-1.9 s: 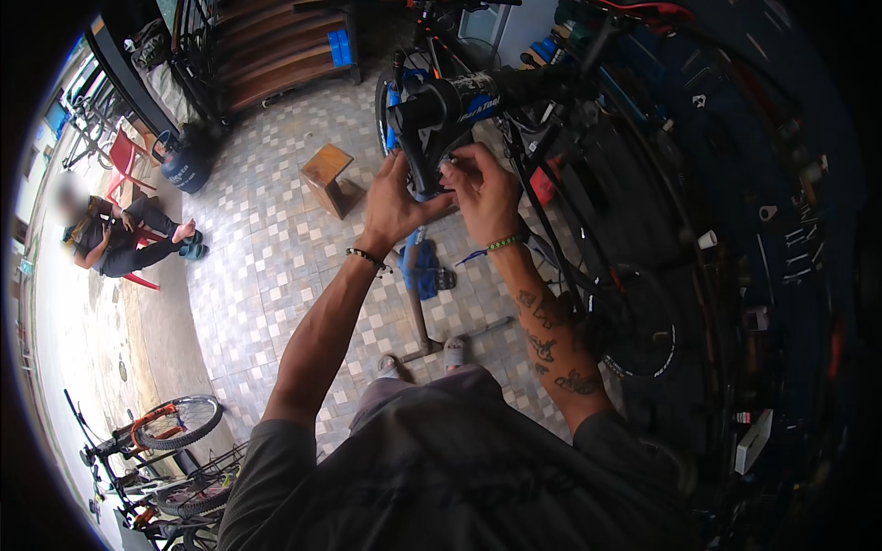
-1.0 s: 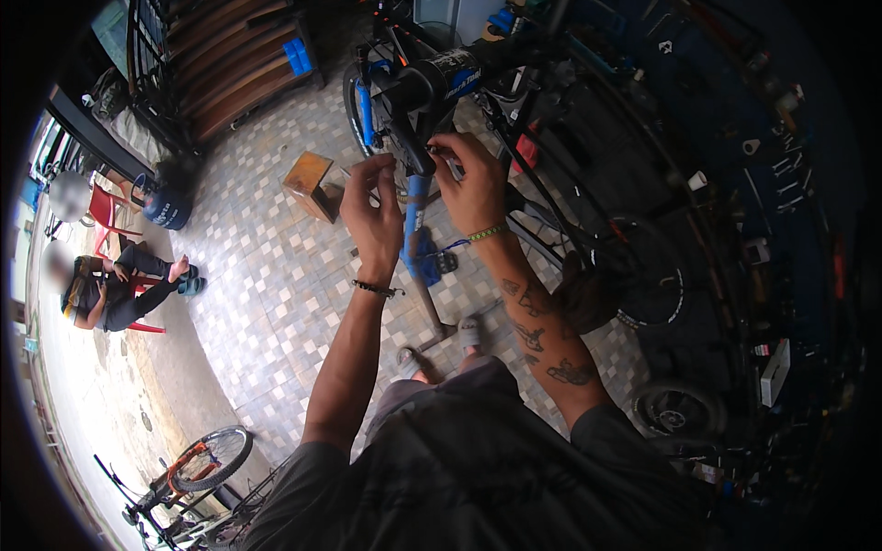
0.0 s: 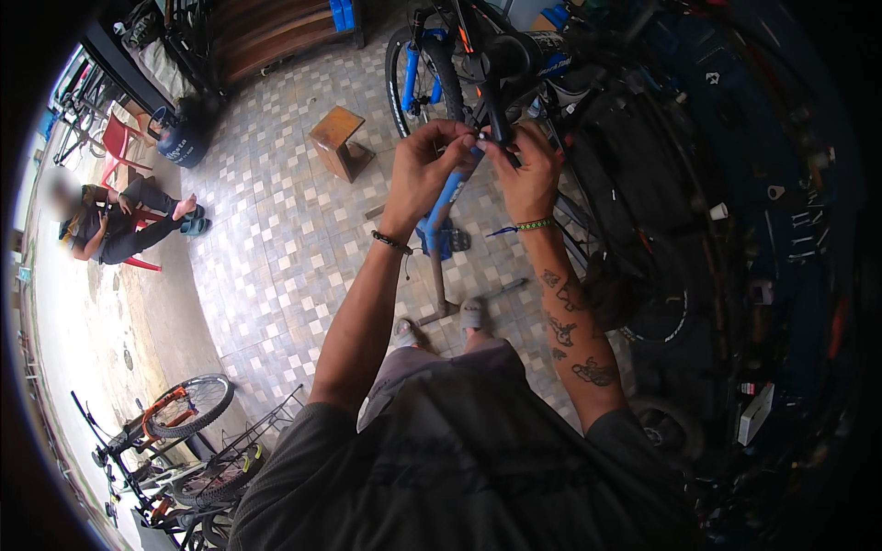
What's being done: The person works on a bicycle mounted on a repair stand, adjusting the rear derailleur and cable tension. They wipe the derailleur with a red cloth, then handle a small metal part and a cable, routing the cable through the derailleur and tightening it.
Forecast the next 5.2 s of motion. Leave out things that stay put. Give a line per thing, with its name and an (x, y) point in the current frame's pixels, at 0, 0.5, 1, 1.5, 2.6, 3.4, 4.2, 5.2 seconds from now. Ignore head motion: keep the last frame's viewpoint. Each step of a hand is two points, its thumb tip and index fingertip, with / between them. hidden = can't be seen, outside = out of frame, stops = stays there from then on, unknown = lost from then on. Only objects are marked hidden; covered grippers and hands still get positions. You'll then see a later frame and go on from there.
dark brown rag: (613, 292) (613, 292) (613, 292) (613, 292) (613, 292) (613, 292) (607, 325) (619, 320)
small metal part: (478, 141) (467, 144) (474, 146) (552, 298) hidden hidden (627, 296) (606, 319)
left hand: (469, 138)/(469, 135) (447, 140)/(451, 136) (427, 154)/(436, 152) (546, 295)/(547, 295) (674, 145)/(676, 135) (672, 265)/(661, 257) (544, 362)/(539, 335) (586, 329)/(575, 317)
right hand: (485, 143)/(492, 133) (476, 146)/(481, 133) (479, 150)/(488, 126) (558, 308)/(564, 293) (719, 356)/(721, 356) (722, 279)/(722, 276) (629, 295)/(626, 289) (608, 315)/(598, 320)

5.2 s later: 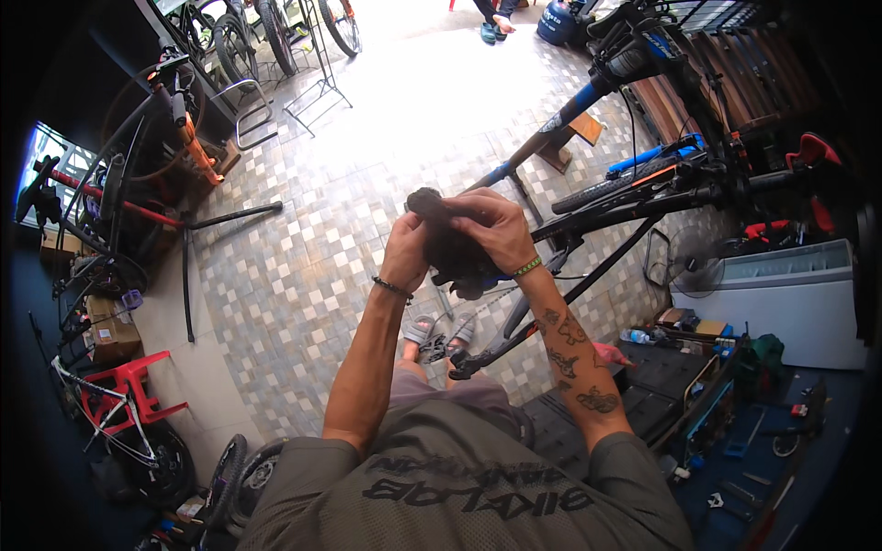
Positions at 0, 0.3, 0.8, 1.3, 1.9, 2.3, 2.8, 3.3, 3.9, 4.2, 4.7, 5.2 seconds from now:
dark brown rag: (446, 240) (447, 236) (447, 233) (438, 231) (432, 226) (445, 235) (443, 233) (452, 234) (404, 223) (392, 212) (462, 247) (462, 247)
left hand: (433, 215)/(446, 208) (436, 214)/(446, 211) (436, 213)/(444, 206) (427, 221)/(434, 200) (420, 216)/(424, 197) (434, 216)/(446, 207) (440, 206)/(454, 201) (446, 218)/(456, 207) (394, 198)/(406, 192) (395, 178)/(404, 171) (575, 239)/(566, 218) (672, 304)/(661, 286)
right hand: (454, 220)/(450, 200) (459, 211)/(462, 200) (465, 212)/(460, 200) (453, 218)/(451, 208) (455, 215)/(459, 207) (466, 212)/(464, 202) (464, 214)/(463, 197) (463, 210)/(466, 201) (436, 211)/(437, 207) (425, 208)/(433, 203) (676, 311)/(680, 304) (745, 545)/outside

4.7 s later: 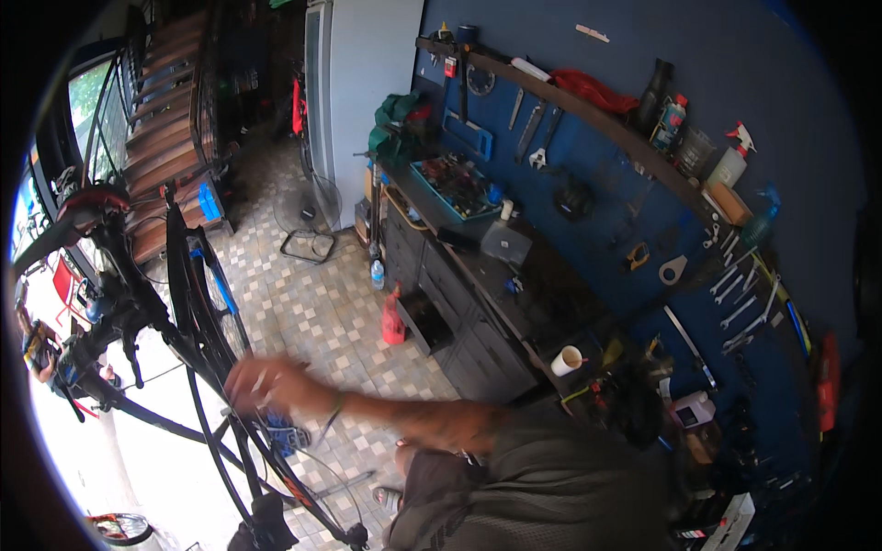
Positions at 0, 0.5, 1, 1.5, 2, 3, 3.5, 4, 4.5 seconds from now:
red cloth: (595, 92) (577, 92) (589, 33) (412, 284) (349, 418) (328, 537) (331, 519) (328, 515) (329, 490)
left hand: (222, 486)/(214, 479) (252, 385)/(246, 386) (255, 343)/(248, 342) (393, 295)/(371, 278) (342, 430)/(335, 427) (309, 515)/(300, 505) (325, 514)/(304, 509) (339, 510)/(313, 507) (334, 490)/(309, 487)
right hand: (248, 397)/(242, 391) (591, 100)/(599, 102) outside (385, 275)/(383, 270) (326, 389)/(328, 383) (320, 504)/(301, 512) (343, 486)/(322, 485) (336, 497)/(315, 493) (326, 476)/(301, 467)

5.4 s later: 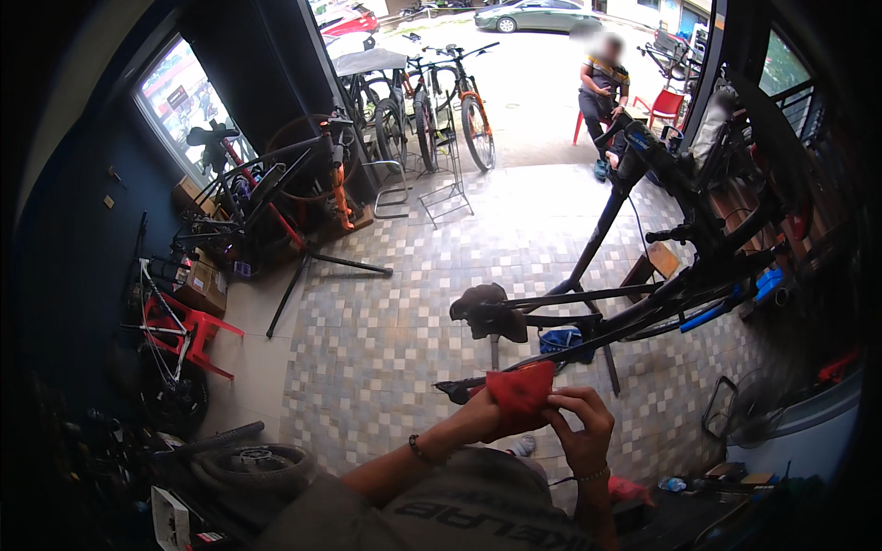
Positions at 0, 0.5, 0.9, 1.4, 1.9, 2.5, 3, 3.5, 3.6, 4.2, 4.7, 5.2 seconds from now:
red cloth: (520, 395) (526, 398) (522, 397) (503, 390) (531, 396) (527, 404) (517, 412) (532, 417) (554, 421) (560, 354) (581, 250) (683, 169)
small metal part: (549, 402) hidden hidden hidden hidden (546, 418) (536, 433) hidden hidden hidden hidden hidden
left hand: (540, 413)/(548, 385) (540, 395)/(549, 373) (533, 386)/(544, 372) (514, 374)/(538, 374) (526, 397)/(546, 379) (537, 403)/(552, 400) (529, 417)/(536, 416) (524, 435)/(548, 421) (545, 426)/(567, 409) (538, 279)/(545, 259) (562, 238)/(563, 219) (668, 174)/(675, 164)
right hand: (545, 412)/(553, 397) (553, 405)/(557, 390) (556, 401)/(556, 389) (531, 393)/(544, 373) (548, 395)/(555, 387) (541, 426)/(553, 416) (529, 440)/(543, 432) (557, 453)/(565, 445) (554, 452)/(567, 444) outside outside outside

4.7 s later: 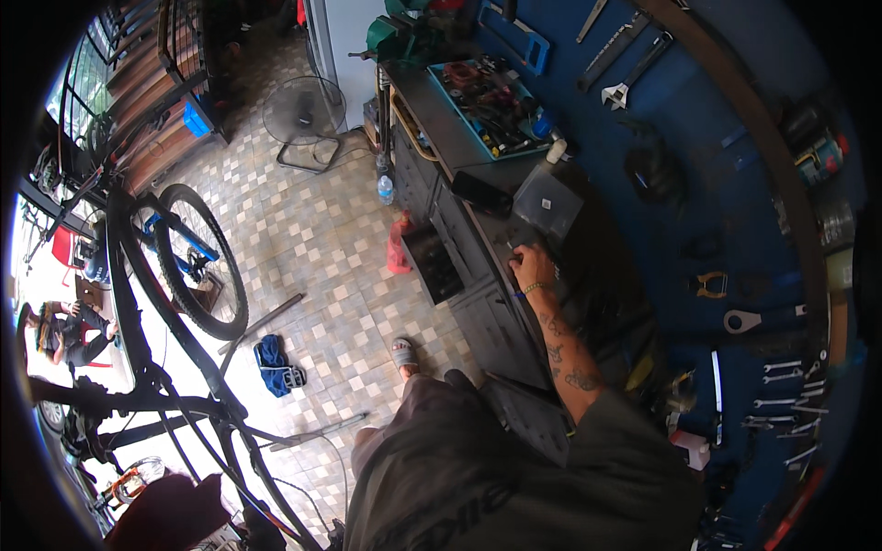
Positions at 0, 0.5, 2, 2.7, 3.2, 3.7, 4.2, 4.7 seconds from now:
red cloth: (168, 512) (68, 386) (73, 413) stops
clear plastic zip bag: (547, 204) hidden (436, 203) (321, 206) (283, 185) (280, 200) (267, 227) (284, 243)
left hand: (171, 507)/(159, 503) (76, 398)/(66, 384) (364, 213)/(362, 202) (264, 201)/(269, 197) (250, 204)/(244, 198) (237, 218)/(233, 214) (262, 224)/(257, 206) (286, 248)/(280, 246)
right hand: (513, 258)/(519, 251) (540, 180)/(545, 180) (419, 188)/(426, 188) (286, 186)/(291, 192) (256, 191)/(267, 195) (251, 202)/(262, 205) (239, 240)/(247, 232) (238, 248)/(249, 242)

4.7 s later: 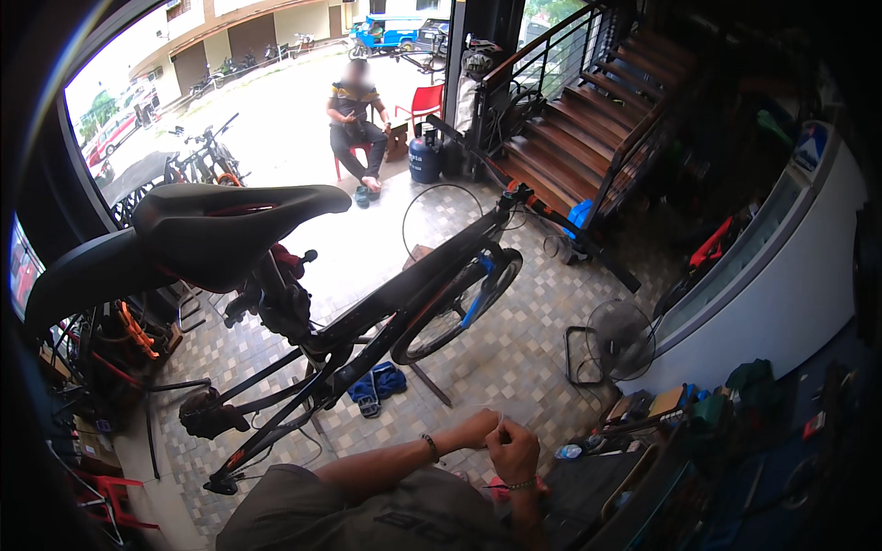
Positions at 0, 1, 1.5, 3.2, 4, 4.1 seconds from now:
clear plastic zip bag: (500, 427) (516, 412) (542, 443) hidden hidden hidden
tiny metal fitting: hidden (523, 399) (493, 387) (506, 476) (517, 468) (517, 469)
left hand: (498, 441)/(498, 432) (519, 393)/(521, 392) (496, 371)/(498, 372) (500, 476)/(499, 468) (512, 476)/(514, 467) (512, 477)/(514, 468)
right hand: (490, 431)/(498, 435) (542, 424)/(529, 416) (567, 472)/(561, 458) (510, 476)/(508, 473) (522, 466)/(515, 464) (522, 466)/(516, 464)

